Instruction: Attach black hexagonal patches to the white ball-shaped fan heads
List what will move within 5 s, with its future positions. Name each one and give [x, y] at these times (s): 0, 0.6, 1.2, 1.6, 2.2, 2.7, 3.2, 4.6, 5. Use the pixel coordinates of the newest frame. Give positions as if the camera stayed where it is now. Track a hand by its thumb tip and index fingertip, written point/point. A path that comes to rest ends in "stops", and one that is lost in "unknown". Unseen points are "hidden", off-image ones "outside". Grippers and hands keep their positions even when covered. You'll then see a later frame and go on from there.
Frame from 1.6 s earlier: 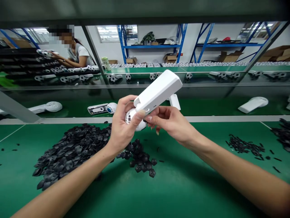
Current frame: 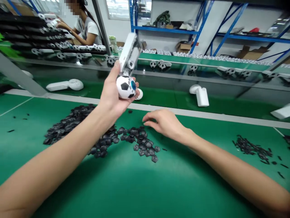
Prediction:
white handheld fan with ball-shaped head: [129, 68] [126, 54] [243, 98] stops
white handheld fan with ball-shaped head: [138, 94] [138, 94] [149, 95] [145, 87] [153, 95] [149, 102] [154, 103] [149, 103] [148, 102]
small black patch: hidden hidden hidden [159, 106] [161, 100] [164, 95] [161, 96] [153, 94] [152, 93]
left hand: [122, 62]/[129, 73] [130, 65]/[132, 76] [154, 103]/[156, 92] [153, 75]/[144, 74] [161, 93]/[156, 82] [162, 84]/[152, 85] [162, 86]/[157, 88] [163, 93]/[154, 86] [162, 93]/[153, 86]
right hand: [144, 122]/[143, 122] [144, 126]/[144, 130] [157, 111]/[155, 115] [158, 105]/[160, 109] [157, 121]/[158, 124] [163, 93]/[168, 97] [157, 96]/[163, 103] [149, 147]/[149, 145] [148, 145]/[150, 147]

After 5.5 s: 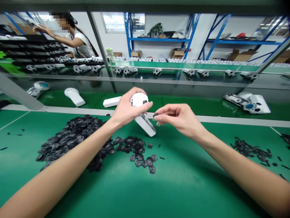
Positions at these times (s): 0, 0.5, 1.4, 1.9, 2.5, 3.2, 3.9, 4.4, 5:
white handheld fan with ball-shaped head: [143, 113] [158, 131] [161, 133] [162, 134] [139, 101] [140, 105] [143, 118] [145, 124] [146, 134]
small black patch: [155, 114] [156, 115] [159, 115] [162, 114] hidden hidden hidden hidden hidden
small black patch: hidden hidden hidden hidden [155, 157] [155, 144] [155, 121] [154, 126] hidden
left hand: [155, 105]/[146, 98] [159, 102]/[153, 109] [164, 105]/[154, 113] [168, 101]/[158, 108] [149, 101]/[144, 93] [153, 96]/[148, 101] [141, 110]/[146, 111] [150, 117]/[154, 122] [158, 133]/[160, 132]
right hand: [152, 120]/[154, 116] [155, 116]/[155, 117] [149, 123]/[162, 120] [149, 117]/[166, 115] [158, 158]/[162, 159] [168, 158]/[163, 169] [150, 127]/[160, 126] [146, 135]/[158, 132] [152, 153]/[165, 132]

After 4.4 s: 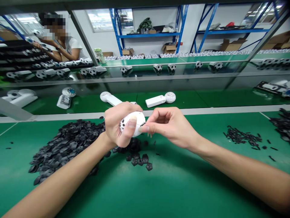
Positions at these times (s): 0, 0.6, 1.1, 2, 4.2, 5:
white handheld fan with ball-shaped head: [134, 124] [134, 133] [136, 131] [131, 129] hidden [127, 103]
small black patch: [143, 125] hidden hidden [142, 132] hidden hidden
small black patch: hidden hidden hidden hidden [146, 144] [148, 126]
left hand: [138, 116]/[144, 120] [145, 132]/[148, 130] [149, 130]/[152, 129] [138, 129]/[146, 127] unknown
right hand: [134, 135]/[149, 130] [139, 152]/[154, 129] [140, 151]/[156, 129] [130, 152]/[147, 132] [148, 143]/[147, 142] [151, 139]/[150, 145]

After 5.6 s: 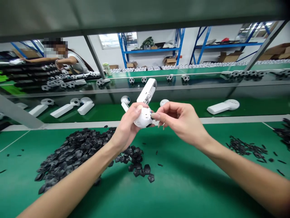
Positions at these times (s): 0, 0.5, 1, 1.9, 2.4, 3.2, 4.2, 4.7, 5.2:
white handheld fan with ball-shaped head: [145, 105] [141, 100] [134, 97] [131, 98] [129, 99] [131, 93] [151, 107] [146, 104] [144, 102]
small black patch: [152, 114] [147, 122] hidden hidden hidden hidden hidden hidden hidden
small black patch: [151, 178] [151, 178] [151, 178] [151, 178] [153, 178] hidden [154, 123] hidden hidden
left hand: [146, 107]/[148, 109] [156, 120]/[146, 116] [144, 107]/[135, 103] [140, 104]/[133, 102] [140, 105]/[132, 101] [136, 104]/[132, 99] [156, 121]/[147, 112] [152, 118]/[150, 116] [155, 117]/[151, 112]
right hand: [146, 118]/[155, 120] [143, 124]/[149, 128] [157, 131]/[147, 135] [167, 137]/[183, 152] [160, 173]/[165, 179] unknown

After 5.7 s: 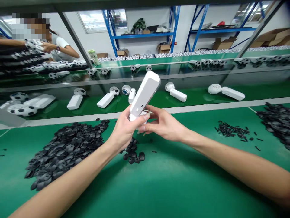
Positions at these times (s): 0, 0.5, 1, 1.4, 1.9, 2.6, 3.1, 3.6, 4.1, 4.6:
white handheld fan with ball-shaped head: [143, 99] [141, 96] [141, 95] [141, 89] [155, 101] [135, 86] [134, 88] [128, 92] [149, 99] [149, 99]
white handheld fan with ball-shaped head: [130, 93] [130, 93] [130, 93] [130, 93] [130, 93] [130, 93] [130, 93] [130, 93] [130, 93] [171, 91]
left hand: [152, 115]/[146, 110] [153, 116]/[146, 109] [152, 120]/[147, 108] [144, 119]/[146, 103] [150, 127]/[150, 109] [140, 114]/[142, 103] [137, 106]/[134, 103] [128, 96]/[124, 92] [115, 91]/[116, 91] [139, 92]/[141, 95]
right hand: [134, 132]/[132, 108] [135, 131]/[133, 107] [139, 127]/[133, 105] [139, 117]/[134, 100] [138, 127]/[136, 110] [140, 115]/[132, 100] [140, 123]/[133, 106] [161, 92]/[159, 92] [169, 87]/[168, 89] [177, 94]/[175, 96]

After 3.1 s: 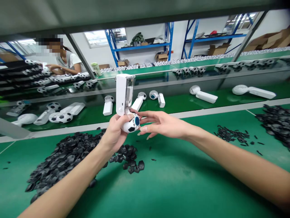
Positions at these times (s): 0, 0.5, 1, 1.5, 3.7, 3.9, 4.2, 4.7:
white handheld fan with ball-shaped head: [127, 103] [126, 102] [146, 108] stops
white handheld fan with ball-shaped head: [158, 98] [158, 98] [158, 98] [169, 98] hidden [111, 121] [116, 120] [122, 120]
small black patch: hidden hidden hidden hidden [137, 145] [138, 135] [140, 124] [140, 122]
left hand: [135, 115]/[132, 112] [128, 104]/[124, 100] [116, 101]/[117, 101] [137, 101]/[139, 104] unknown
right hand: [138, 131]/[132, 115] [158, 101]/[156, 100] [166, 95]/[165, 96] [175, 100]/[174, 102] [133, 154]/[136, 150] [132, 144]/[138, 139] [136, 128]/[137, 127] [138, 124]/[138, 122]

